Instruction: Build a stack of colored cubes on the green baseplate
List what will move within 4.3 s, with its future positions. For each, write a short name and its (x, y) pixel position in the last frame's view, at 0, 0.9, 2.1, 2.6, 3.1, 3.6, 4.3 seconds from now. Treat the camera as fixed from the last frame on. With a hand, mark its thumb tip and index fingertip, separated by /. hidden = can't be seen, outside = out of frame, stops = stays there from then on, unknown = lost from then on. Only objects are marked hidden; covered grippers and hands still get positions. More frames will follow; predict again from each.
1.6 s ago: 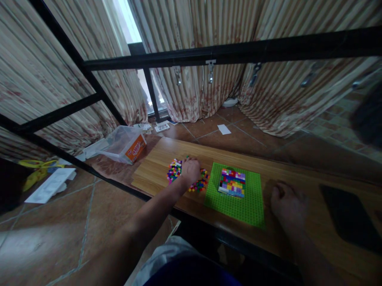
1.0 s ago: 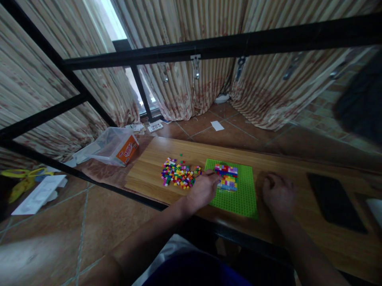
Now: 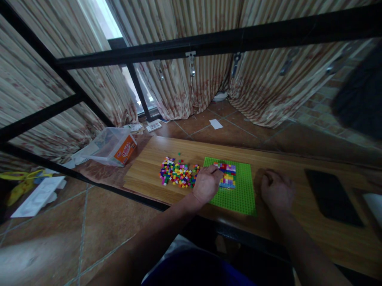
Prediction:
small magenta brick: hidden hidden hidden hidden (203, 171) (215, 168) (219, 168)
left hand: (220, 177)/(221, 180) (218, 178)/(220, 178) (217, 189)/(223, 177) (191, 173)/(195, 171) (202, 174)/(204, 176) (215, 177)/(215, 178) (214, 176)/(216, 175)

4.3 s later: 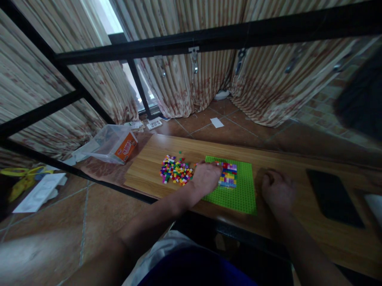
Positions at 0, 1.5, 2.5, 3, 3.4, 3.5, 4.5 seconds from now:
small dark brick: hidden hidden hidden (182, 170) (209, 175) (209, 175) (214, 171)
left hand: (215, 174)/(217, 174) (207, 184)/(212, 170) (182, 176)/(181, 165) (183, 171)/(186, 168) (206, 178)/(213, 175) (206, 178)/(214, 175) (213, 174)/(216, 173)

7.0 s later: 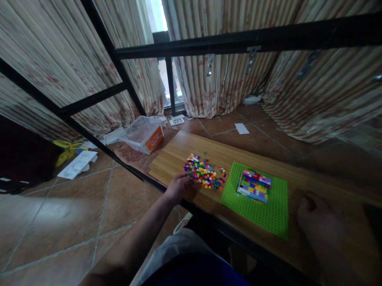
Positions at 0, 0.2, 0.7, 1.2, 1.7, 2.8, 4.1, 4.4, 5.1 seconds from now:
small green brick: hidden hidden (198, 173) (206, 185) (218, 212) (250, 181) (257, 181) hidden hidden
left hand: (192, 177)/(195, 175) (197, 175)/(197, 176) (202, 174)/(200, 175) (210, 183)/(208, 182) (223, 218)/(220, 215) (197, 176)/(199, 175) stops

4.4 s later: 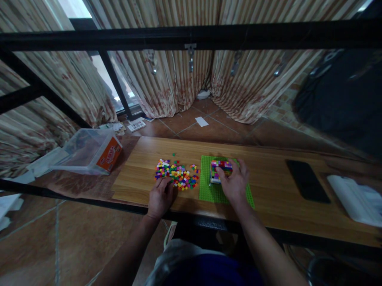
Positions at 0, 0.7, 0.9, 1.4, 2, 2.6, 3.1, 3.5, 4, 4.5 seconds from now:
small orange brick: hidden hidden hidden hidden (179, 182) (226, 175) (225, 172) (226, 173) hidden hidden
small pink brick: hidden hidden hidden hidden hidden hidden hidden hidden (182, 186) (199, 203)
left hand: (172, 183)/(173, 181) (172, 183)/(174, 181) (171, 183)/(174, 181) (172, 185)/(172, 178) (172, 186)/(172, 179) (171, 185)/(173, 181) (172, 185)/(173, 181) (172, 184)/(173, 181) (182, 189)/(180, 183) (202, 204)/(199, 198)
right hand: (219, 168)/(227, 161) (231, 172)/(233, 166) (238, 184)/(236, 176) (188, 190)/(182, 185) (181, 183)/(176, 183) (227, 176)/(226, 175) (225, 175)/(226, 172) (227, 176)/(228, 173) (223, 192)/(220, 187) (205, 209)/(196, 203)

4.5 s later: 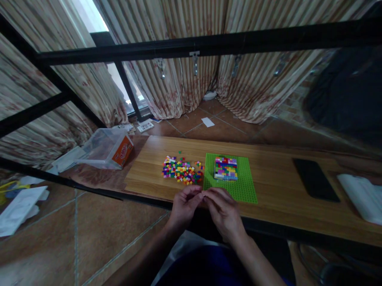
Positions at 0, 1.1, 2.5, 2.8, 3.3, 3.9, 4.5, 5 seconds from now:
small pink brick: (202, 194) (234, 171) hidden hidden hidden hidden hidden hidden
left hand: (205, 194)/(202, 190) (174, 179)/(177, 178) (174, 181)/(177, 179) (167, 175)/(169, 172) (170, 163)/(172, 160) (171, 163)/(173, 161) (172, 164)/(174, 163) (202, 175)/(199, 176)
right hand: (207, 199)/(199, 194) (235, 173)/(234, 172) (230, 172)/(232, 169) (247, 175)/(249, 172) (249, 182)/(248, 180) (248, 182)/(246, 180) (247, 182)/(246, 181) (228, 180)/(226, 176)

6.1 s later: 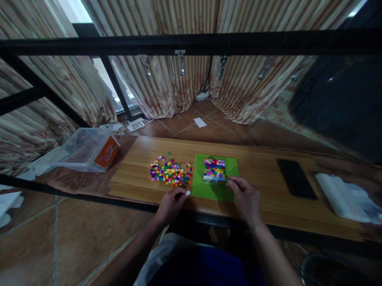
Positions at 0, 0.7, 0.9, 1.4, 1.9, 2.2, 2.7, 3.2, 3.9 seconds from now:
small teal-green brick: (227, 180) (223, 171) (223, 172) hidden hidden hidden hidden hidden hidden
small white brick: (188, 193) (189, 193) (189, 193) (194, 195) (215, 197) (212, 196) (207, 178) stops
left hand: (188, 195)/(187, 199) (189, 195)/(189, 198) (189, 195)/(189, 198) (194, 198)/(194, 198) (212, 204)/(216, 205) (208, 198)/(213, 195) (200, 184)/(201, 173) (203, 183)/(203, 169) (204, 185)/(205, 171)
right hand: (228, 180)/(228, 179) (223, 174)/(224, 173) (222, 174)/(223, 173) (219, 189)/(218, 187) (215, 198)/(215, 196) (215, 199)/(212, 195) (213, 179)/(212, 176) (213, 177)/(212, 174) (212, 171)/(216, 168)

